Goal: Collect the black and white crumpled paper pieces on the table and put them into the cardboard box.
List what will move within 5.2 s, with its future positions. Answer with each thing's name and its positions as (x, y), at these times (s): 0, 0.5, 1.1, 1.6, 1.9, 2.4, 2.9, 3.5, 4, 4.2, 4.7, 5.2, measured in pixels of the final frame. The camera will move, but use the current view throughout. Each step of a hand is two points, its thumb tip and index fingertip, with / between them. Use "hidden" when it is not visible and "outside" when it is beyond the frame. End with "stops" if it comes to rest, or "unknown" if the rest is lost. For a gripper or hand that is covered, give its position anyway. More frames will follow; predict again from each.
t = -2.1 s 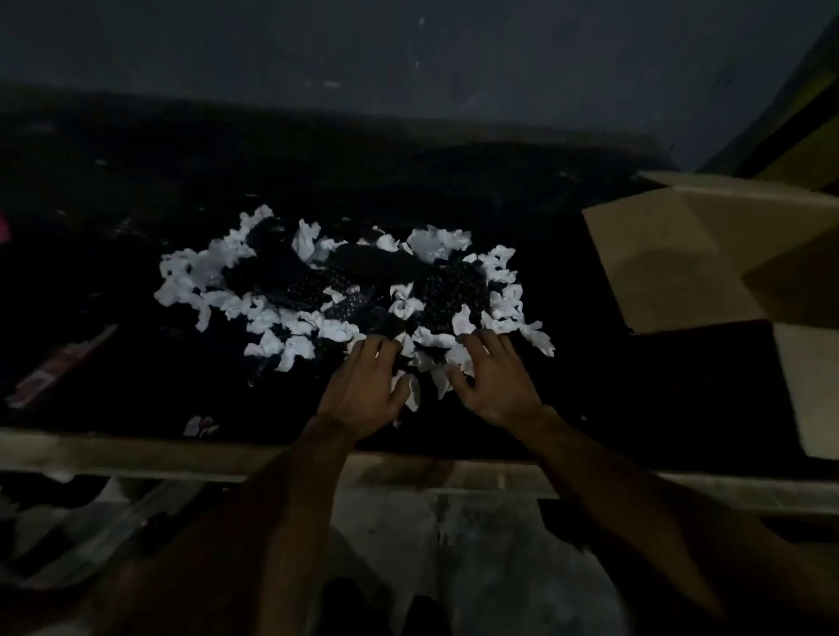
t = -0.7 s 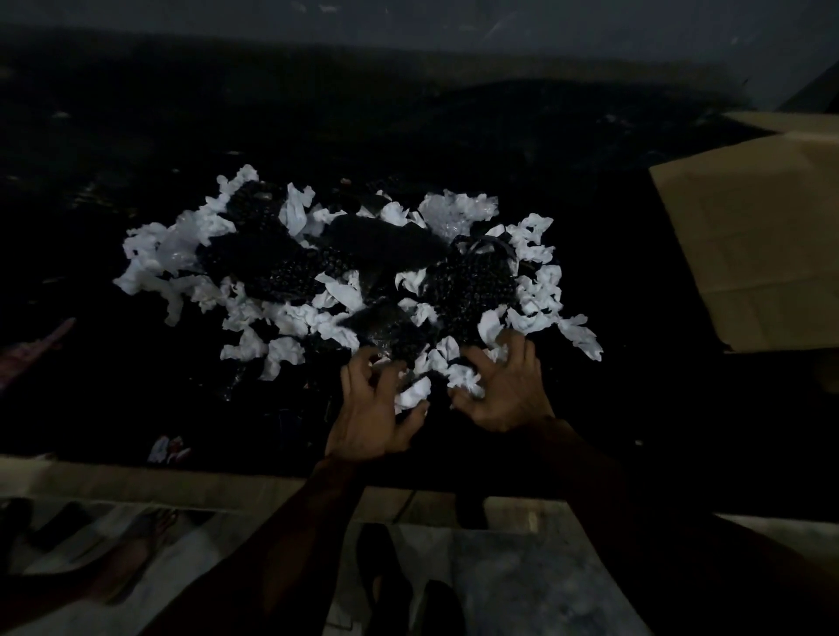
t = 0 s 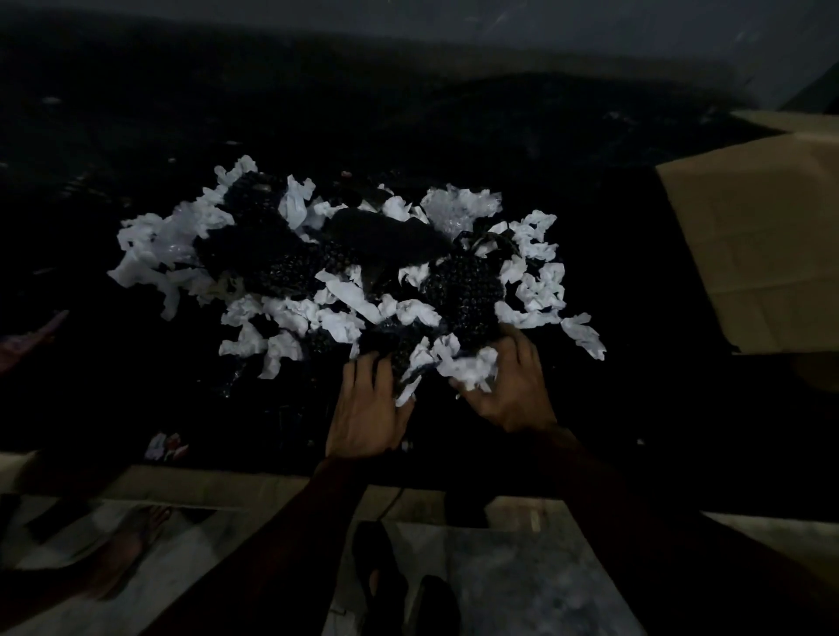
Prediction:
handful of black and white paper scraps: (387, 361) (396, 349) (410, 285) (431, 191) (456, 57) outside outside outside outside outside (832, 285) (832, 285)
handful of white crumpled paper: (480, 365) (514, 350) (543, 284) (576, 187) (653, 57) outside outside outside outside outside outside hidden
left hand: (412, 390)/(388, 360) (404, 368)/(393, 320) (414, 300)/(406, 282) (494, 200)/(444, 175) (531, 71)/(489, 13) outside outside outside outside outside outside outside
right hand: (461, 377)/(492, 352) (500, 356)/(501, 327) (511, 294)/(534, 302) (511, 197)/(544, 200) (560, 79)/(602, 27) outside outside outside outside outside outside outside

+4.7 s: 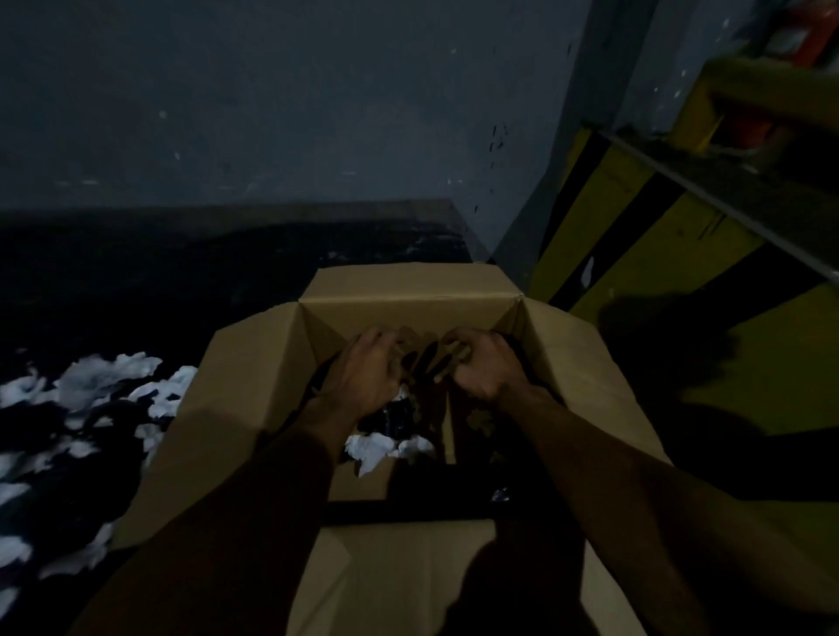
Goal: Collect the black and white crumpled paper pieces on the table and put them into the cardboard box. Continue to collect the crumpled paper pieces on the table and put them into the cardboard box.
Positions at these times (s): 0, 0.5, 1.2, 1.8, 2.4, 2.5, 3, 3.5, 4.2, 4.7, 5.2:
handful of black and white paper scraps: hidden hidden (13, 562) (13, 562) (13, 562) (13, 562) (10, 542) outside (11, 537) outside outside
handful of black crumpled scraps: hidden hidden (80, 498) (80, 498) (80, 498) (80, 498) (69, 521) (67, 514) (75, 517) (76, 531) (81, 543)
left hand: (392, 358)/(400, 342) (345, 347)/(325, 314) outside outside outside outside/(11, 520) outside/(17, 522) outside outside outside (0, 554)/outside
right hand: (446, 358)/(439, 345) (388, 329)/(399, 309) outside outside (25, 568)/(51, 495) (33, 566)/(67, 502) (48, 545)/(67, 495) (44, 542)/(63, 496) (48, 535)/(71, 514) (45, 524)/(71, 526) (57, 551)/(63, 539)

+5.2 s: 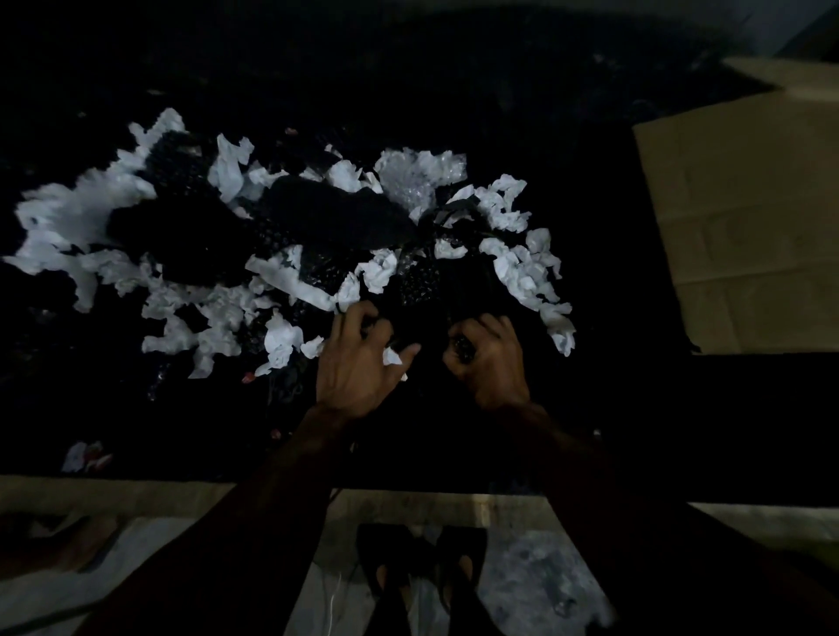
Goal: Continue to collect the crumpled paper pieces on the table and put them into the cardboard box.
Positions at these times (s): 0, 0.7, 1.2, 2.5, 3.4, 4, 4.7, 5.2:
handful of black and white paper scraps: (389, 355) (438, 54) outside outside (791, 270) (791, 270) hidden hidden
handful of black crumpled scraps: (464, 348) (620, 61) outside outside outside outside hidden hidden
left hand: (409, 345)/(384, 341) (507, 74)/(477, 12) outside outside outside outside (738, 209)/(706, 164) (500, 271)/(481, 236)
right hand: (454, 351)/(458, 341) (559, 48)/(594, 1) outside outside outside outside outside (562, 270)/(564, 247)

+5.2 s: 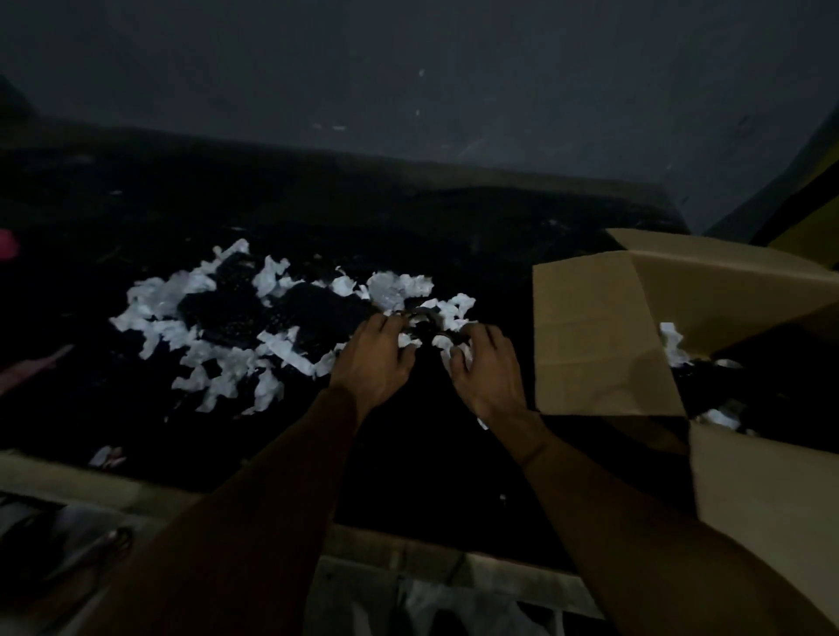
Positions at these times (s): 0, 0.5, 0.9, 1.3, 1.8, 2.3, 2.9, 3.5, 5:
wad of translucent white scraps: (395, 288) (395, 288) (395, 288) (395, 288) (395, 288) (412, 282) (422, 300) (422, 300) (501, 180)
wad of white crumpled paper: (455, 349) (455, 349) (456, 354) (455, 355) (457, 355) (474, 311) (459, 302) (453, 311) (613, 203)
left hand: (410, 344)/(403, 322) (413, 370)/(412, 351) (425, 338)/(429, 300) (431, 339)/(429, 331) (416, 331)/(415, 328) (435, 282)/(426, 254) (430, 294)/(423, 289) (420, 297)/(426, 292) (534, 190)/(525, 152)
right hand: (456, 349)/(462, 335) (454, 383)/(462, 368) (447, 370)/(465, 340) (437, 367)/(452, 352) (447, 350)/(454, 348) (464, 301)/(474, 298) (445, 303)/(459, 292) (445, 306)/(456, 311) (573, 198)/(610, 169)

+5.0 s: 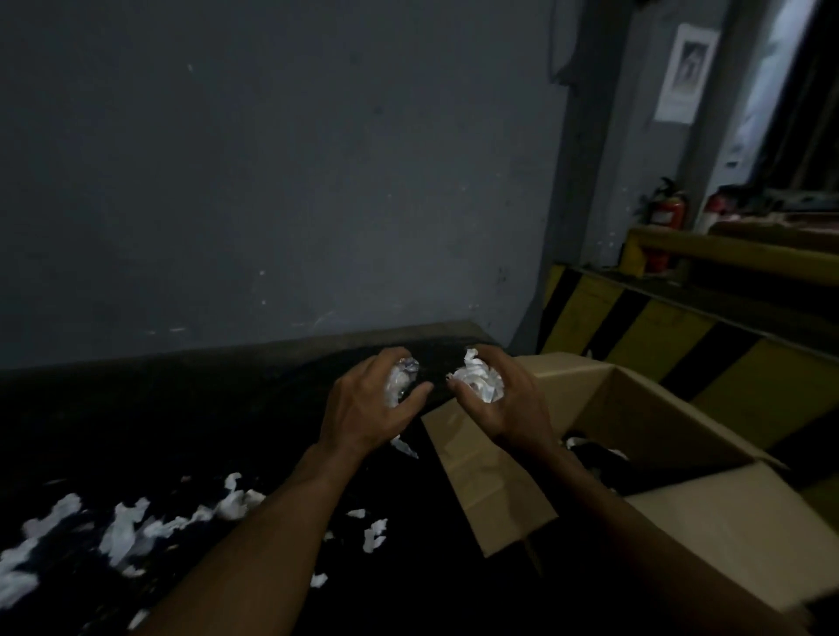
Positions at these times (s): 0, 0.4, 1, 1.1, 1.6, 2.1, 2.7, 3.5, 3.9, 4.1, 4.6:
wad of translucent white scraps: (400, 380) (563, 357) (651, 366) (632, 376) (567, 409) (556, 446) (558, 466) (558, 466) (558, 466) (558, 466) hidden
wad of white crumpled paper: (477, 378) (635, 360) (716, 362) (696, 368) (601, 408) (592, 429) (602, 441) (602, 441) hidden hidden hidden
left hand: (427, 384)/(408, 357) (590, 363)/(565, 329) (672, 368)/(648, 347) (656, 378)/(630, 358) (585, 405)/(566, 403) (574, 411)/(560, 411) (590, 392)/(570, 388) outside/(435, 635) outside outside (234, 634)/(199, 618)
right hand: (452, 381)/(466, 357) (607, 362)/(619, 339) (698, 364)/(703, 356) (679, 372)/(682, 363) (600, 413)/(591, 400) (590, 409)/(582, 413) (613, 380)/(608, 388) (498, 557)/(471, 516) outside outside (299, 573)/(304, 547)

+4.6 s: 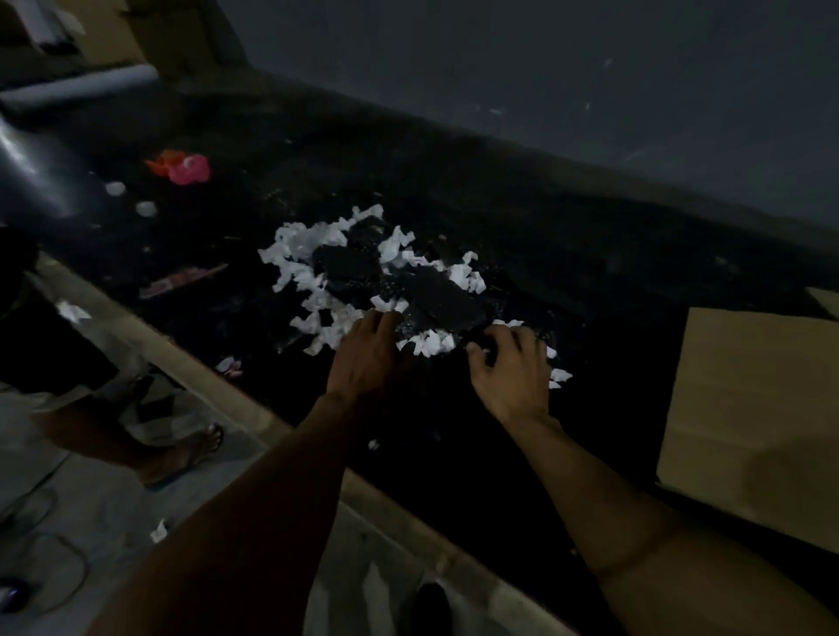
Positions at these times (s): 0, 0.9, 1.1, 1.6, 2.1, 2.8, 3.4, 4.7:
bunch of black wrap and white scraps: (439, 330) (460, 337) (463, 343) (456, 343) (462, 327) (444, 339) (450, 344) (496, 230)
left hand: (410, 346)/(397, 319) (453, 357)/(440, 343) (439, 356)/(432, 351) (424, 335)/(418, 309) (422, 325)/(426, 306) (446, 370)/(445, 353) (438, 359)/(440, 336) (486, 213)/(464, 176)
right hand: (471, 347)/(486, 334) (463, 346)/(484, 329) (467, 360)/(487, 347) (486, 364)/(489, 344) (517, 339)/(503, 327) (462, 358)/(457, 350) (472, 363)/(471, 359) (516, 219)/(528, 226)

